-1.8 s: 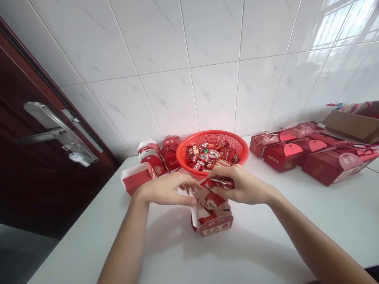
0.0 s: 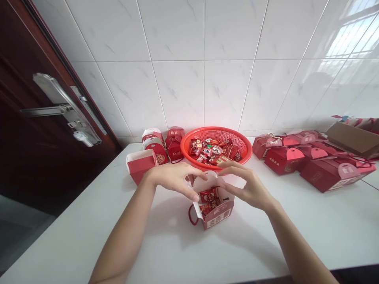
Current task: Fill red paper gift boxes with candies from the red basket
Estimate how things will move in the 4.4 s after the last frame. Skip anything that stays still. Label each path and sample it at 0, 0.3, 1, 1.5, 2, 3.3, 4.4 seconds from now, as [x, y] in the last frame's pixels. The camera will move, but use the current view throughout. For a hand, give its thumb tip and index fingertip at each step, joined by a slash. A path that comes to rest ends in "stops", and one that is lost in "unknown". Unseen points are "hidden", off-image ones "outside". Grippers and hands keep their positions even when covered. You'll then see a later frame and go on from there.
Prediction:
red paper gift box with cord handle: [214, 205] [212, 204] [207, 200] [207, 201] [208, 204] [209, 205] [210, 207]
left hand: [200, 201]/[209, 179] [213, 192]/[216, 185] [209, 175]/[201, 185] [213, 191]/[215, 174] [212, 186]/[205, 191] [208, 202]/[213, 193] [207, 204]/[213, 194]
right hand: [221, 183]/[217, 179] [222, 198]/[221, 191] [225, 205]/[222, 209] [222, 204]/[223, 210] [220, 198]/[221, 195] [221, 196]/[219, 192] [212, 206]/[215, 189]

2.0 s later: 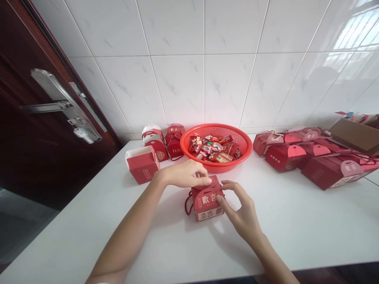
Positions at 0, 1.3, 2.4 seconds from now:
left hand: [211, 183]/[203, 187] [207, 198]/[212, 190] [206, 200]/[212, 191]
right hand: [219, 194]/[220, 191] [220, 192]/[218, 188] [211, 202]/[214, 186]

